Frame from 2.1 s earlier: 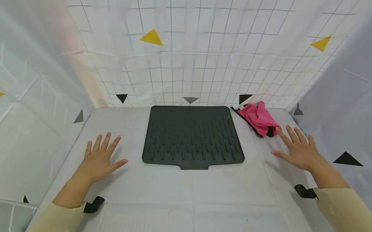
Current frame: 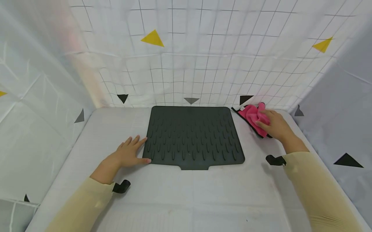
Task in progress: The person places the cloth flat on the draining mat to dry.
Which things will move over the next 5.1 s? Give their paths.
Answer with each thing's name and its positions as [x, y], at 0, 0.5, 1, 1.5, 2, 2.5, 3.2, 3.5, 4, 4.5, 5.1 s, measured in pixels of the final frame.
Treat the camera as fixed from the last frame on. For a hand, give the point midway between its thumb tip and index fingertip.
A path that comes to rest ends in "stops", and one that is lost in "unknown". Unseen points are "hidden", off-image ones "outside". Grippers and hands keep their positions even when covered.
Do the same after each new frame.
pink cloth with black trim: [256, 119] [255, 119] [255, 119] [253, 120] [254, 115] [248, 108] [220, 106] [209, 109] [199, 115] [196, 125] [195, 125]
right hand: [262, 117] [262, 119] [263, 117] [268, 109] [269, 102] [263, 90] [232, 88] [221, 92] [208, 100] [201, 113] [199, 117]

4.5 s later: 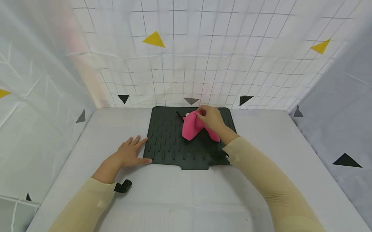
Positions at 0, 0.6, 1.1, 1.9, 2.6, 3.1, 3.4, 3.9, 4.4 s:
right hand: [201, 113] [199, 117] [208, 112] [223, 115] [219, 126] [216, 131] [217, 128] [222, 119] [213, 135]

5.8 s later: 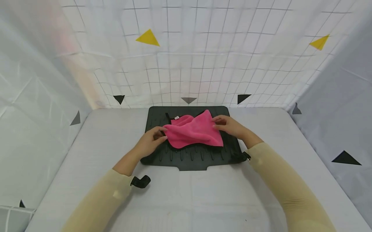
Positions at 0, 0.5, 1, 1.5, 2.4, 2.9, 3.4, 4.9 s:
pink cloth with black trim: [193, 131] [194, 130] [193, 134] [192, 135] stops
left hand: [170, 134] [169, 129] [163, 132] [167, 146] [168, 150] [167, 152] [158, 132] [166, 127]
right hand: [216, 124] [222, 122] [226, 128] [225, 139] [229, 148] [227, 149] [233, 134] [224, 119]

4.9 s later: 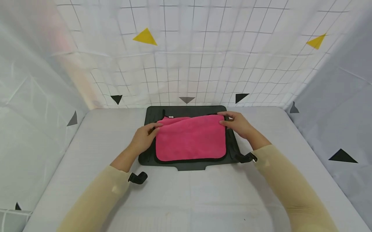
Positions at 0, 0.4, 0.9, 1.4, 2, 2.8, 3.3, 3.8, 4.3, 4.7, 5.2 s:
left hand: [164, 127] [164, 142] [164, 131] [167, 126] [165, 115] [165, 116] [165, 125] [164, 139] [167, 150] [167, 152] [166, 154]
right hand: [222, 118] [224, 130] [223, 124] [220, 122] [222, 109] [219, 113] [220, 117] [225, 130] [224, 142] [227, 147] [227, 150]

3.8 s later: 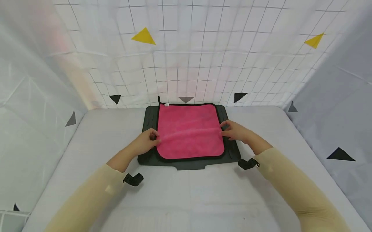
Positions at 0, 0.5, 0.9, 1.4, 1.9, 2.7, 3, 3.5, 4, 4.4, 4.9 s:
left hand: [163, 139] [166, 149] [166, 152] [165, 154] [163, 154] [179, 145] [179, 148] [174, 147] [173, 123] [175, 117] [173, 115]
right hand: [224, 130] [223, 142] [226, 146] [226, 149] [226, 149] [201, 142] [203, 146] [211, 144] [211, 121] [208, 117] [206, 113]

